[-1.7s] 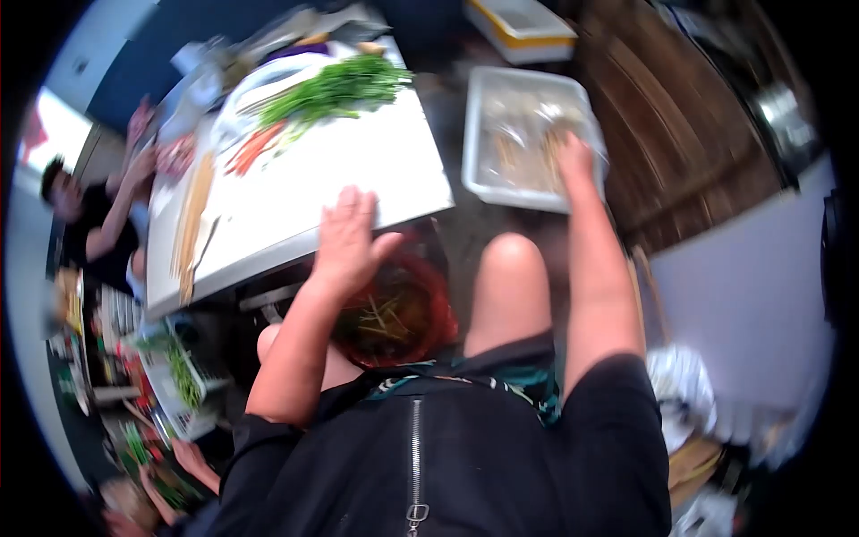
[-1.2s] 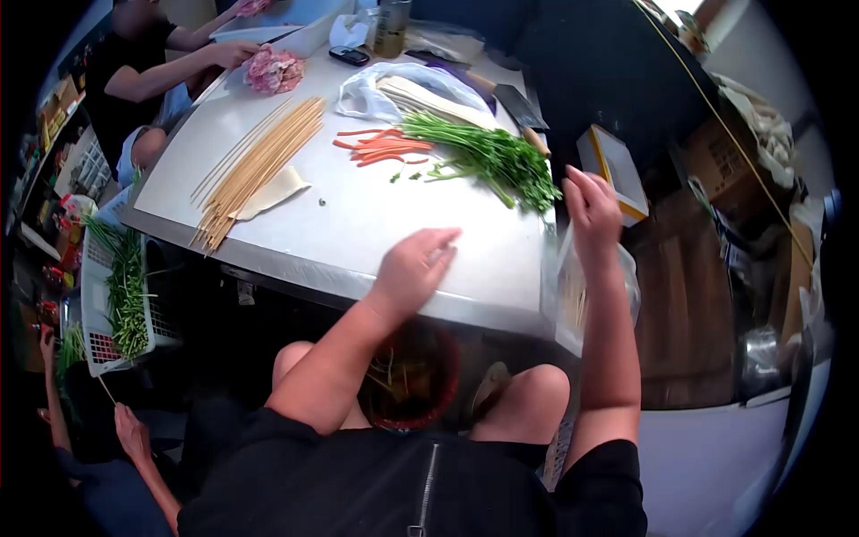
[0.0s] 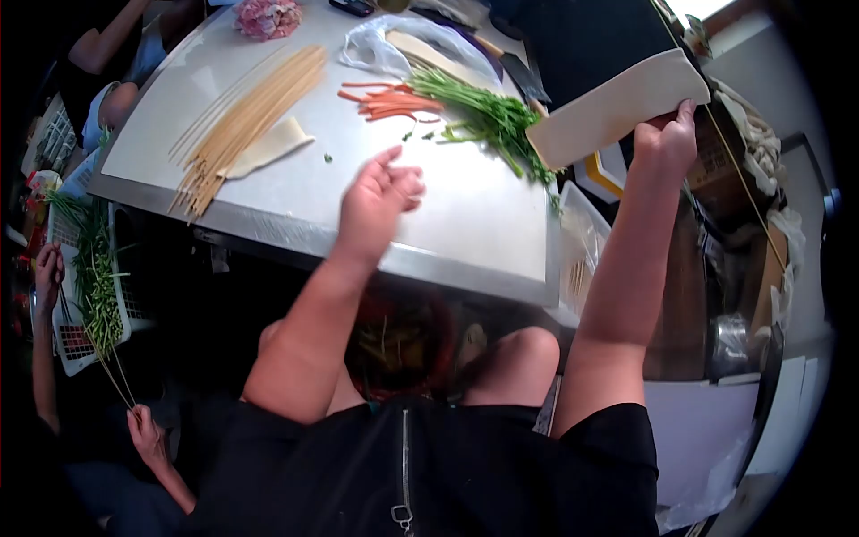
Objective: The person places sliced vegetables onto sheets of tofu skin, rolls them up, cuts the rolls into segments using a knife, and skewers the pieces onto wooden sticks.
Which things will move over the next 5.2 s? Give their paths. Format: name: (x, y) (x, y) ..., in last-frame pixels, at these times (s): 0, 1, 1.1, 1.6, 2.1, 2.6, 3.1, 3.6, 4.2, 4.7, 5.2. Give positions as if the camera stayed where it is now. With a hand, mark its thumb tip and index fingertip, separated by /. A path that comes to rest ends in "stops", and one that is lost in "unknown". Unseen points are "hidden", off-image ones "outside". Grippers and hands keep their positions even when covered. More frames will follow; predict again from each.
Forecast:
tofu skin sheet: (617, 107) (476, 230) (485, 234) (476, 201) (472, 197) (506, 231) (503, 243) (466, 237) (444, 234) (394, 185) (394, 185)
left hand: (411, 177)/(401, 151) (415, 201)/(416, 183) (431, 185)/(424, 172) (391, 136)/(382, 137) (437, 217)/(431, 179) (416, 218)/(418, 215) (456, 252)/(437, 195) (454, 270)/(436, 203) unknown
right hand: (690, 104)/(677, 82) (496, 227)/(506, 208) (467, 231)/(483, 203) (519, 197)/(527, 177) (491, 221)/(502, 196) (519, 261)/(517, 255) (497, 238)/(512, 200) (481, 253)/(500, 211) (427, 178)/(429, 148) (395, 101)/(387, 85) (384, 104)/(386, 95)

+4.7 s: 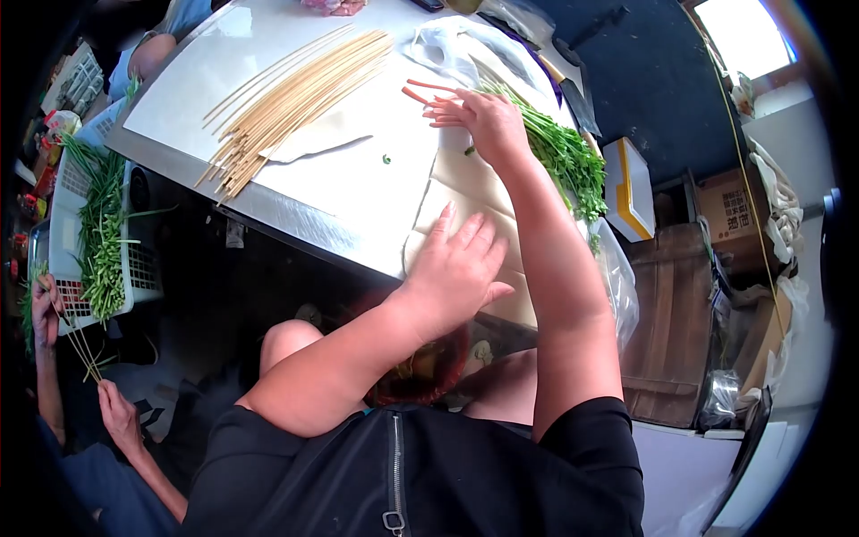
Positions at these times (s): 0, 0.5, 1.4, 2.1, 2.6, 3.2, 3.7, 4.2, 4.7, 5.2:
thin red strips: hidden hidden (447, 108) (502, 81) (510, 75) (454, 207) (468, 259) (538, 287) stops
left hand: (508, 289)/(500, 238) (513, 283)/(505, 246) (508, 273)/(501, 239) (515, 273)/(508, 238) (507, 249)/(502, 215) (437, 184)/(436, 173) (442, 246)/(439, 239) (500, 272)/(498, 266) (517, 269)/(515, 259) (517, 273)/(514, 270)
right hand: (462, 111)/(456, 91) (451, 112)/(453, 101) (449, 111)/(451, 105) (511, 70)/(518, 54) (522, 52)/(521, 38) (476, 207)/(464, 189) (489, 246)/(484, 231) (566, 278)/(566, 264) (578, 273)/(584, 257) (569, 294)/(571, 288)

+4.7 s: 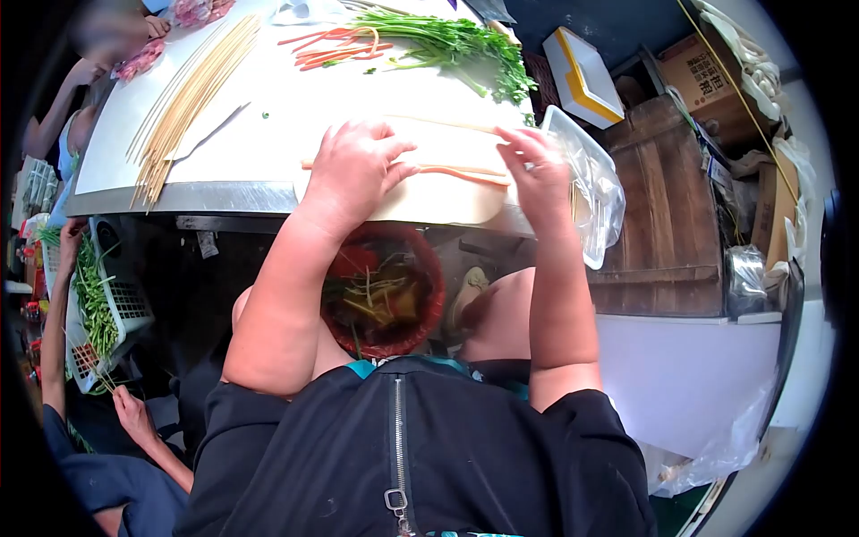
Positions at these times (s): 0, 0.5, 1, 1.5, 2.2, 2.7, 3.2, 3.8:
thin red strips: (427, 169) (444, 168) (369, 169) stops
green pepper strip: hidden (466, 79) (466, 79) (471, 70) (423, 141) (391, 155) (413, 158) (421, 156)
left hand: (411, 163)/(406, 153) (419, 168)/(416, 166) (417, 166)/(413, 166) (396, 132)/(402, 121) (371, 109)/(378, 105) (318, 154)/(311, 146) (398, 171)/(401, 155) (393, 144)/(396, 128)
right hand: (499, 149)/(498, 130) (504, 178)/(504, 171) (489, 110)/(492, 104) (514, 104)/(513, 99) (517, 174)/(514, 166) (487, 172)/(483, 164) (487, 171)/(484, 162) (436, 44)/(442, 38)

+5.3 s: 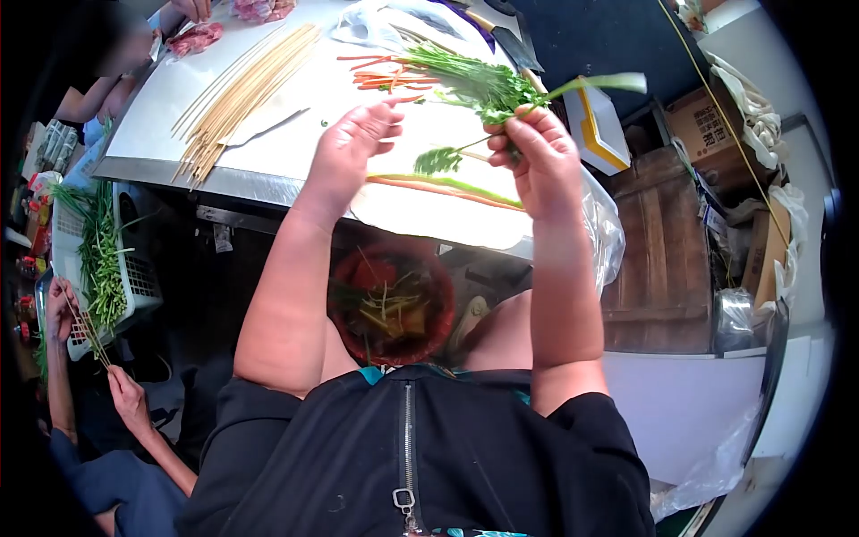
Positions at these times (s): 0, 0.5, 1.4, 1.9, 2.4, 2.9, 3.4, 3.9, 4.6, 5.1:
cilantro sprig: (517, 118) (440, 178) (450, 184) (435, 196) (435, 196) (435, 196) (435, 196) (435, 196) (435, 196) hidden
cilantro sprig: hidden hidden hidden (502, 53) (532, 35) (510, 221) (439, 260) (507, 266) (498, 196) (470, 191)
left hand: (378, 107)/(391, 100) (347, 131)/(340, 129) (449, 222)/(443, 167) (447, 227)/(449, 166) (446, 208)/(448, 152) (498, 239)/(521, 216) (447, 277)/(452, 260) (464, 276)/(461, 260) (449, 189)/(454, 185) (451, 192)/(467, 171)
right hand: (514, 121)/(512, 113) (457, 170)/(459, 168) (508, 101)/(509, 95) (508, 56)/(510, 57) (537, 47)/(533, 50) (528, 230)/(512, 224) (559, 93)/(573, 72) (528, 264)/(518, 258) (524, 190)/(530, 175) (477, 198)/(476, 191)

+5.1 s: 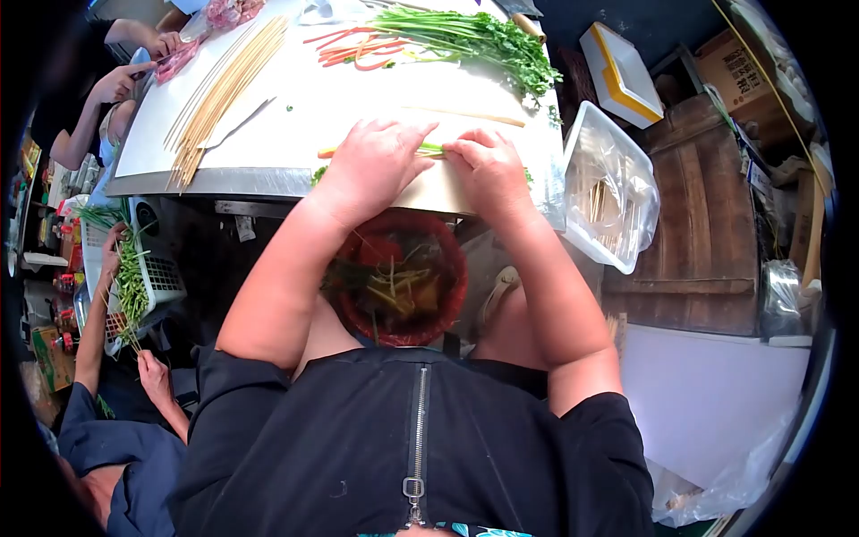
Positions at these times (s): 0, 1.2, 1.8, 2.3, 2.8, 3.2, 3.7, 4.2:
tofu skin sheet: (436, 154) (436, 141) (428, 129) (427, 149) (427, 148) (429, 143) (427, 129) (423, 99)
left hand: (415, 154)/(430, 129) (409, 160)/(410, 142) (395, 131)/(419, 111) (393, 177)/(406, 155) (389, 167)/(396, 148) (387, 142)/(388, 134) (405, 154)/(384, 102) (397, 77)/(394, 47)
right hand: (453, 158)/(451, 151) (473, 158)/(467, 140) (472, 143)/(459, 119) (455, 182)/(451, 159) (462, 172)/(465, 160) (471, 165)/(470, 158) (448, 163)/(480, 110) (465, 97)/(465, 77)

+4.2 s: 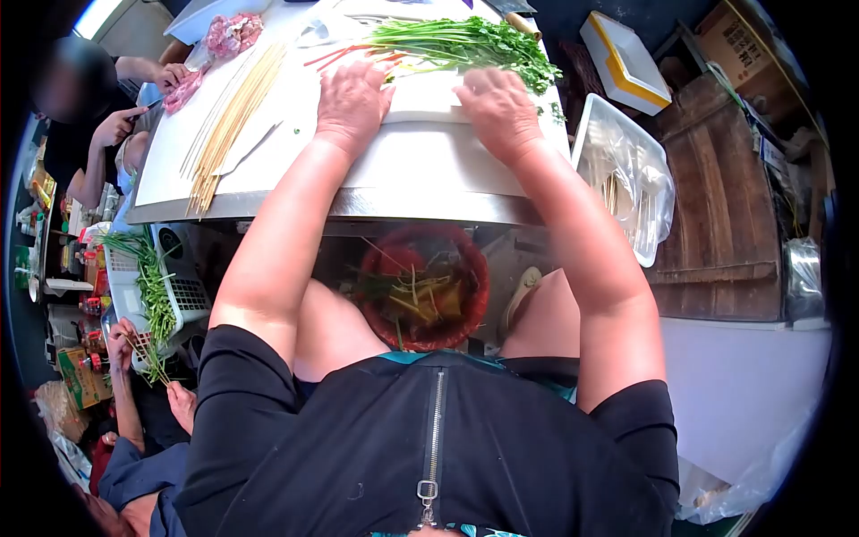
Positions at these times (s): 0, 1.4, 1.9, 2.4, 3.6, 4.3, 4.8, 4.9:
tofu skin sheet: (424, 110) (405, 131) (426, 135) (420, 146) (414, 142) stops
cleaver with wooden handle: (513, 11) (513, 11) (513, 11) (513, 11) (548, 77) (412, 173) (412, 171) (411, 165)
left hand: (396, 91)/(389, 62) (362, 149)/(369, 135) (413, 174)/(407, 133) (414, 173)/(405, 138) (405, 170)/(401, 137) stops
right hand: (465, 105)/(462, 84) (454, 141)/(445, 122) (487, 148)/(473, 128) (543, 70)/(542, 57) (569, 172)/(580, 129) (425, 260)/(433, 215) (427, 246)/(427, 218) (426, 235)/(419, 216)

